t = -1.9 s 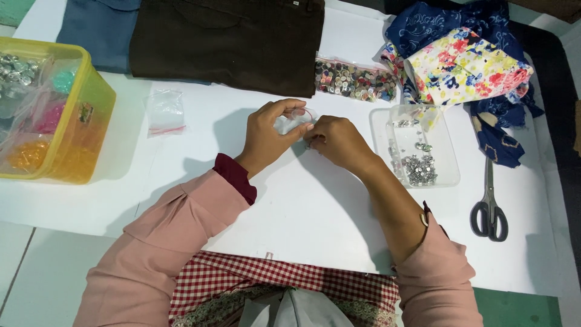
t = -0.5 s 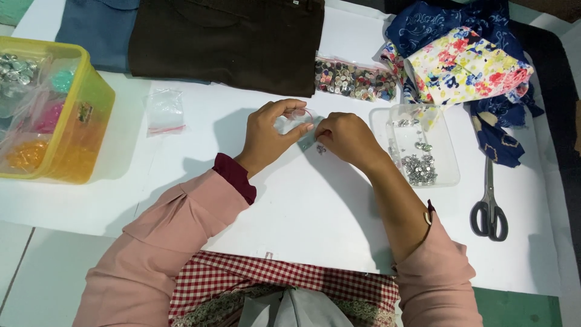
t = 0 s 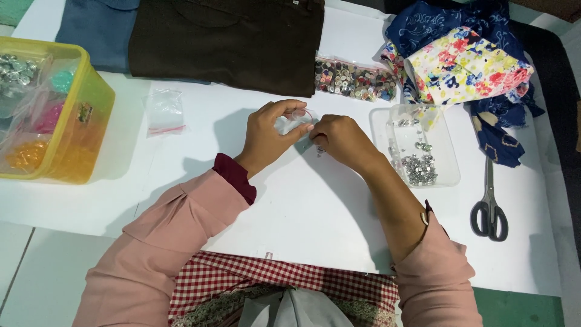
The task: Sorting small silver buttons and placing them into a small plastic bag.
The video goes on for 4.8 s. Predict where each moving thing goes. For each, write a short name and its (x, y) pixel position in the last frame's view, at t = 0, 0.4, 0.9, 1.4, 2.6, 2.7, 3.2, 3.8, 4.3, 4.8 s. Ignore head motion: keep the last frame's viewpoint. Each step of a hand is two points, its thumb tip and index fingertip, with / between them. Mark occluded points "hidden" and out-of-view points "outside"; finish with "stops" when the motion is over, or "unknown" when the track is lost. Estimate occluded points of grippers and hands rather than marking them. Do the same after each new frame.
right hand: (316, 140)/(313, 137) (323, 123)/(319, 122) (311, 116)/(312, 113) (310, 118)/(310, 111) (309, 139)/(304, 138) (314, 136)/(309, 132) (313, 118)/(313, 110) (319, 113)/(323, 105) (325, 152)/(317, 143) (324, 147)/(319, 143)

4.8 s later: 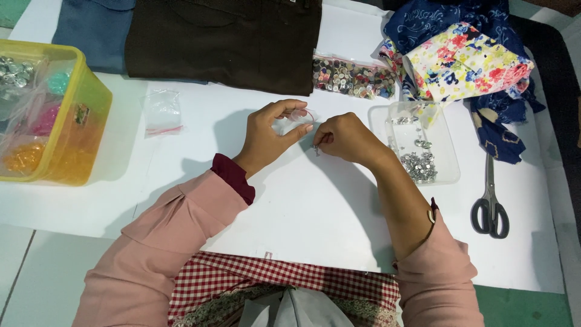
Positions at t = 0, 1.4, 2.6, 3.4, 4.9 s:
small clear zip bag: (292, 122) (293, 122) (305, 130) (287, 113) (297, 123)
left hand: (311, 125)/(306, 107) (311, 126)/(305, 107) (320, 139)/(313, 113) (304, 115)/(296, 97) (312, 126)/(305, 104)
right hand: (322, 146)/(317, 142) (324, 139)/(318, 135) (322, 127)/(321, 117) (328, 139)/(319, 132) (323, 129)/(321, 118)

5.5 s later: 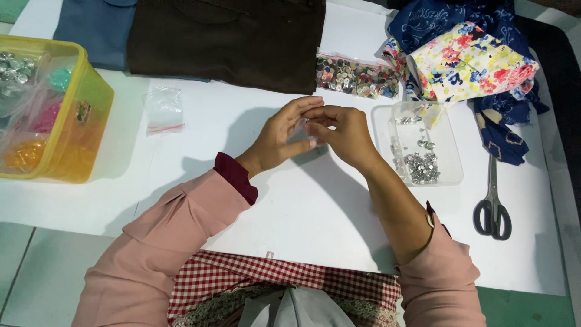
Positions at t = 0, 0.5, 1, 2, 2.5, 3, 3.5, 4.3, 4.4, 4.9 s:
small clear zip bag: (300, 130) (305, 136) (301, 124) (292, 118) (303, 127) (302, 126) (306, 130) (295, 118) stops
left hand: (319, 146)/(321, 99) (306, 155)/(322, 97) (316, 140)/(314, 103) (307, 126)/(299, 103) (315, 135)/(309, 111) (316, 130)/(308, 111) (323, 144)/(318, 110) (306, 121)/(303, 94) stops
right hand: (308, 126)/(307, 114) (315, 127)/(310, 126) (318, 115)/(314, 118) (317, 147)/(313, 140) (316, 123)/(318, 110) (312, 123)/(311, 110) (322, 119)/(319, 102) (323, 156)/(318, 153) stops

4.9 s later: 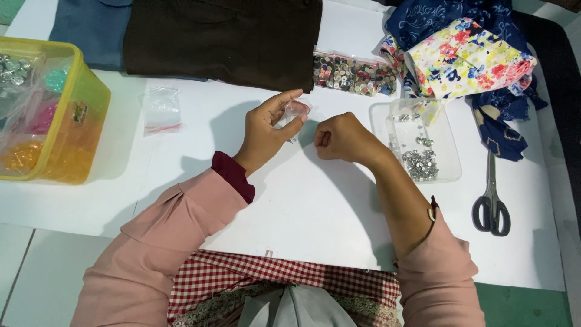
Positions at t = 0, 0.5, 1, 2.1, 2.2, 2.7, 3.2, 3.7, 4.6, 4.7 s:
small clear zip bag: (291, 116) (300, 124) (299, 125) (298, 122) (298, 122) (303, 124) (304, 134) (271, 122) outside outside
left hand: (303, 120)/(300, 93) (315, 132)/(313, 101) (315, 134)/(314, 105) (312, 130)/(311, 100) (312, 128)/(311, 99) (309, 122)/(306, 96) (307, 114)/(309, 106) (259, 109)/(261, 103) outside outside
right hand: (321, 151)/(319, 148) (323, 119)/(328, 107) (321, 116)/(317, 105) (322, 109)/(322, 100) (320, 111)/(317, 102) (304, 122)/(309, 114) (314, 119)/(315, 95) (269, 142)/(267, 121) outside outside

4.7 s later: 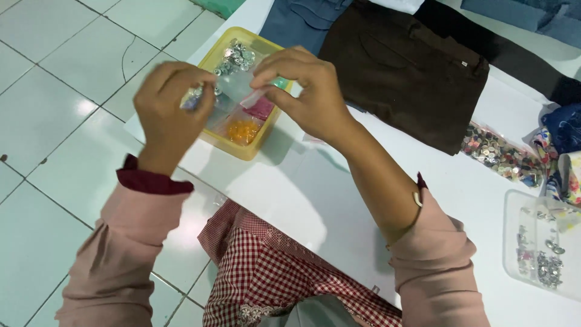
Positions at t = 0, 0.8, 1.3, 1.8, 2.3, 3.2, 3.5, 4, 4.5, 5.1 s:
small clear zip bag: (250, 99) (221, 116) hidden hidden hidden hidden hidden hidden hidden hidden
clear plastic tray of silver buttons: (546, 243) (546, 243) (546, 243) (546, 243) (543, 236) (543, 235) (545, 234) (546, 234) (565, 239) (567, 241)
pinch of small silver buttons: hidden hidden hidden hidden hidden hidden hidden hidden (567, 236) (451, 182)
left hand: (203, 76)/(214, 80) (207, 97)/(206, 97) (271, 93)/(274, 94) (501, 218)/(508, 220) (530, 244)/(528, 242) (528, 242)/(522, 242) (527, 239)/(524, 241) (540, 238)/(541, 242) (550, 239)/(556, 239) (435, 182)/(443, 182)
right hand: (256, 89)/(254, 85) (236, 110)/(229, 110) (334, 137)/(316, 128) (559, 230)/(556, 213) (556, 263)/(553, 249) (551, 251)/(544, 242) (557, 254)/(551, 246) (564, 253)/(558, 242) (572, 240)/(578, 233) (459, 186)/(458, 178)

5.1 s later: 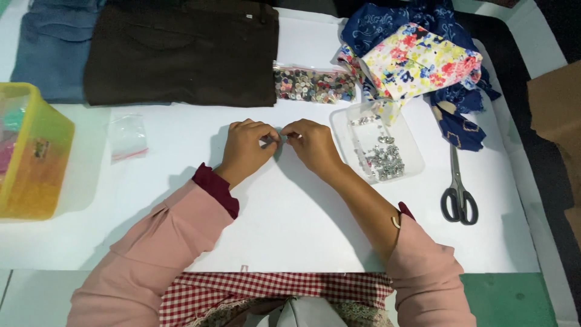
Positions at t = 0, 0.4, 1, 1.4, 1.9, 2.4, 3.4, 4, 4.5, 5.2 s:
small silver button: hidden hidden hidden hidden hidden hidden (384, 134) (382, 135) (383, 133) (347, 129)
left hand: (272, 144)/(276, 141) (277, 146)/(278, 136) (275, 139)/(280, 130) (310, 152)/(317, 146) (365, 147)/(367, 148) (364, 145)/(364, 150) (380, 138)/(386, 131) (379, 139)/(383, 134) (378, 138)/(382, 132) (343, 134)/(347, 126)
right hand: (291, 138)/(284, 131) (289, 141)/(281, 129) (308, 129)/(298, 116) (393, 136)/(387, 125) (380, 146)/(375, 140) (382, 150)/(377, 146) (387, 138)/(389, 131) (385, 136)/(389, 127) (384, 135)/(388, 124) (349, 129)/(353, 116)

